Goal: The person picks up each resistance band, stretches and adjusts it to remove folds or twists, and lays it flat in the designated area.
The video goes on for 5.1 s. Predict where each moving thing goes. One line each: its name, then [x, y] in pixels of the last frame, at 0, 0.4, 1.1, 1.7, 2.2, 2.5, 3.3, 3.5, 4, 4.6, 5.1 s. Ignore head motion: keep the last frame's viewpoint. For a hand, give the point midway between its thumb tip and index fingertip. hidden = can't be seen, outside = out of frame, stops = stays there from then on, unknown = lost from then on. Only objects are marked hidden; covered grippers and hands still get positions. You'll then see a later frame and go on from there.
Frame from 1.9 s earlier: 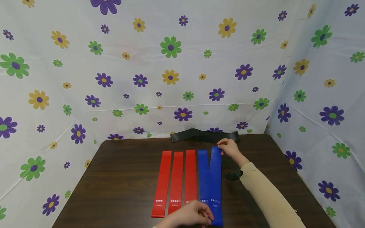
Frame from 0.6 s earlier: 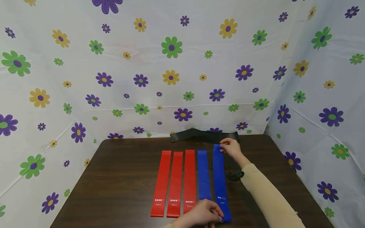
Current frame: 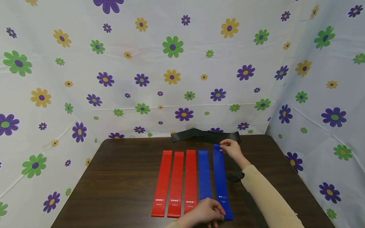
left hand: [225, 221] [225, 222] [224, 221] [224, 221] [224, 221] [225, 220] [196, 179] [192, 177] [187, 169] [186, 160] [190, 154]
right hand: [221, 146] [221, 148] [218, 151] [218, 153] [218, 153] [217, 151] [206, 148] [203, 147] [195, 145] [193, 143] [197, 143]

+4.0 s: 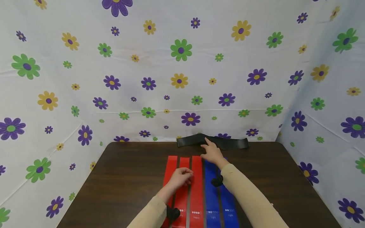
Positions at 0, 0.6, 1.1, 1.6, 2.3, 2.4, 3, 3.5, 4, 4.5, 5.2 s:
black resistance band: [200, 138] [200, 138] [201, 143] [203, 141] [201, 133] [202, 132] [198, 126] [197, 132] [201, 157] [205, 187] [203, 205]
left hand: [193, 176] [192, 167] [197, 160] [203, 157] [203, 142] [203, 141] [195, 136] [188, 142] [184, 159] [182, 187] [179, 206]
right hand: [201, 151] [199, 148] [204, 149] [207, 147] [206, 145] [206, 145] [211, 136] [216, 142] [218, 167] [225, 191] [224, 202]

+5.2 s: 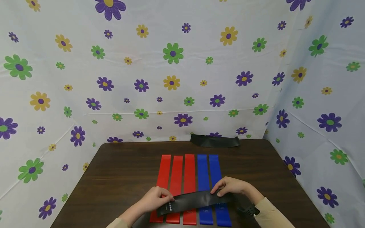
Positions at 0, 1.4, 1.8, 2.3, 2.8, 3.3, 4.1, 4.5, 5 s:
black resistance band: [195, 200] [195, 202] [196, 202] [195, 202] [195, 203] [197, 199] [202, 190] [206, 187] [209, 186]
left hand: [172, 202] [174, 205] [173, 207] [171, 204] [166, 204] [169, 201] [174, 206] [180, 209] [187, 215]
right hand: [215, 197] [222, 194] [223, 194] [230, 200] [232, 201] [232, 193] [231, 175] [231, 167] [229, 160]

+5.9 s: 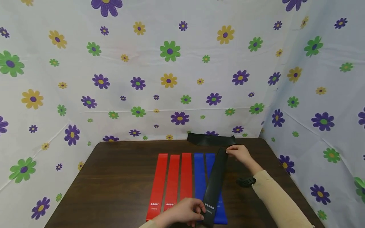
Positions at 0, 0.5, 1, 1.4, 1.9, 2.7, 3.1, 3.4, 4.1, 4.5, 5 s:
black resistance band: [216, 183] [222, 181] [224, 178] [228, 178] [233, 179] [228, 179] [228, 179] [227, 177] [225, 163] stops
left hand: [205, 220] [215, 221] [226, 219] [233, 220] [238, 222] [236, 223] [235, 223] [235, 223] [236, 221] [234, 216] [207, 174]
right hand: [227, 152] [229, 149] [232, 147] [232, 147] [233, 149] [229, 152] [229, 154] [228, 155] [230, 151] [233, 146] [234, 145]

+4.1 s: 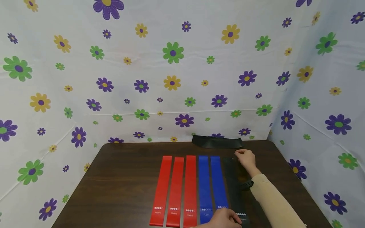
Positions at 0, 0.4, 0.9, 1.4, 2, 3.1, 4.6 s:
black resistance band: [217, 143] [217, 143] [217, 143] [216, 143] [212, 143] [202, 151] [191, 163]
left hand: outside [241, 224] [212, 178] [195, 170] [196, 171] [194, 161] [180, 175]
right hand: [237, 154] [239, 148] [240, 148] [239, 147] [218, 154] [204, 165] [209, 149]

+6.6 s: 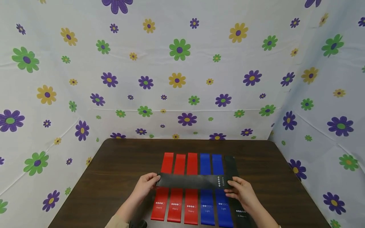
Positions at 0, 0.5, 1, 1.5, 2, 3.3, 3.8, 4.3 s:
black resistance band: [193, 182] [193, 180] [196, 183] [199, 183] [203, 181] [217, 182] [223, 180] [229, 182]
left hand: [160, 180] [160, 177] [164, 179] [167, 179] unknown
right hand: [228, 182] [228, 182] [230, 179] [233, 182] [237, 186] [249, 198] [254, 203] [257, 208]

